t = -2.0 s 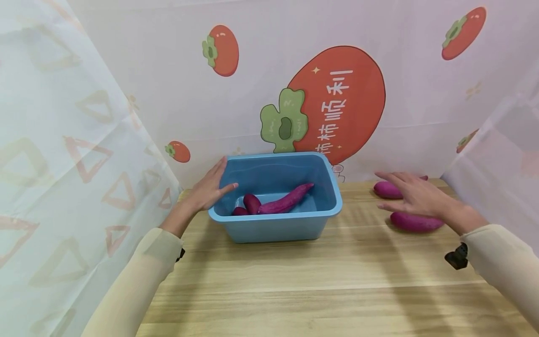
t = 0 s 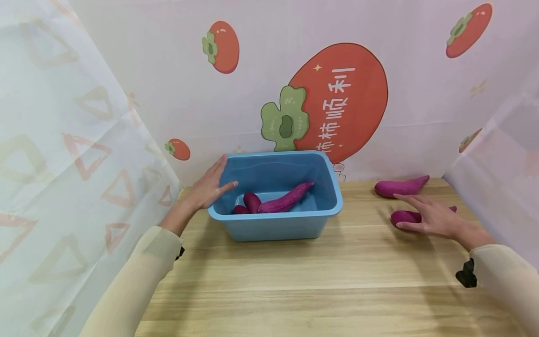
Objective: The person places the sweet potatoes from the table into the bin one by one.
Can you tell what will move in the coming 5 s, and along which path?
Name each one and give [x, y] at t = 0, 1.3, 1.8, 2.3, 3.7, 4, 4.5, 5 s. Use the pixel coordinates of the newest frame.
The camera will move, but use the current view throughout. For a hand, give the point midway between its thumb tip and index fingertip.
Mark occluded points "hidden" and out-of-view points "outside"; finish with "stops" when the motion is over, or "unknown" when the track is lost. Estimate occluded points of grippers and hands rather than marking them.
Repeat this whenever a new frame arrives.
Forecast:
purple sweet potato: [420, 220] [420, 220] [420, 220] [420, 218] [420, 216] [421, 214] [422, 211] [422, 206]

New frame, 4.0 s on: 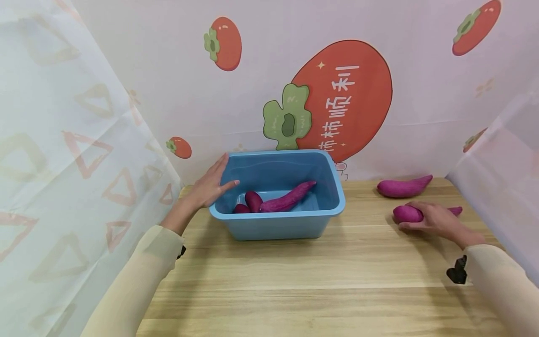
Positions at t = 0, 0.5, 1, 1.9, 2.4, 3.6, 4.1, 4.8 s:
purple sweet potato: [424, 214] [425, 211] [425, 207] [421, 192] [416, 185] [402, 172] [396, 168] [384, 163]
right hand: [405, 219] [405, 217] [405, 213] [399, 199] [396, 195] [381, 183] [374, 179] [362, 175]

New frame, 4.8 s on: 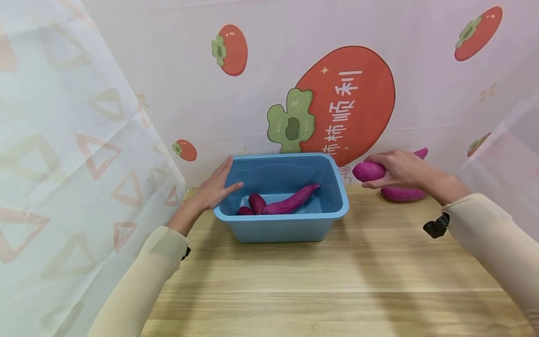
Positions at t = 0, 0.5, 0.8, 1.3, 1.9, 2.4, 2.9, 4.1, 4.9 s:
purple sweet potato: [387, 166] [378, 162] [373, 161] [365, 159] [356, 157] [347, 156] [338, 157] [317, 159] [302, 162]
right hand: [365, 178] [354, 172] [349, 171] [340, 167] [333, 167] [327, 169] [317, 172] [297, 175] [282, 179]

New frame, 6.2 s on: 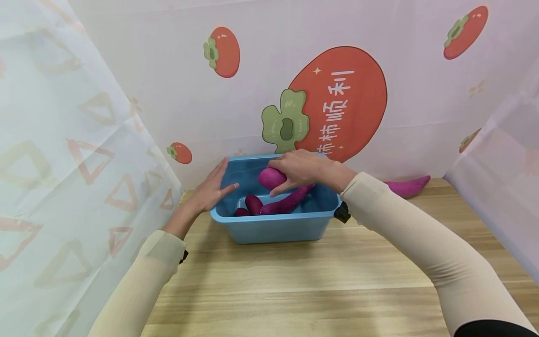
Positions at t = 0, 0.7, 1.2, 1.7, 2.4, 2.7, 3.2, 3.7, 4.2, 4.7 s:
purple sweet potato: [289, 169] [287, 207] stops
right hand: [269, 184] [272, 172] [283, 166] [297, 163] [317, 162] [326, 162] [336, 161] [344, 162] [348, 164] [357, 167]

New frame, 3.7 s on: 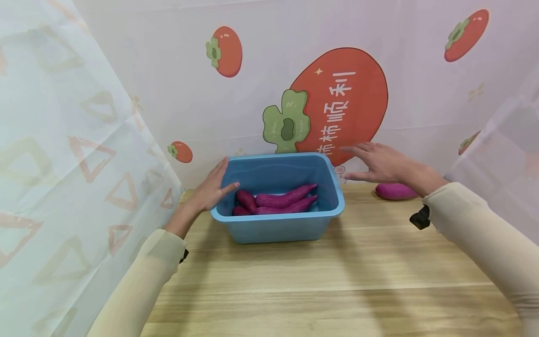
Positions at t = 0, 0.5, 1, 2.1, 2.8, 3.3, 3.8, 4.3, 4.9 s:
right hand: [345, 163] [349, 164] [357, 168] [373, 176] [379, 180] [381, 183] [385, 186] stops

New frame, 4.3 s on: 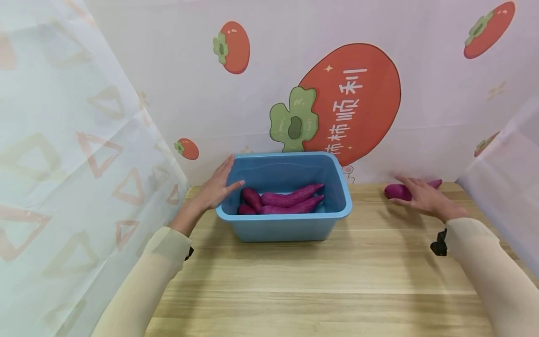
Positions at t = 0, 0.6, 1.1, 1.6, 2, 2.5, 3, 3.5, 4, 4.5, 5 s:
right hand: [395, 189] [395, 191] [397, 194] [396, 197] [394, 197] [391, 200] [390, 201] [390, 202] [391, 200] [393, 197] [393, 194]

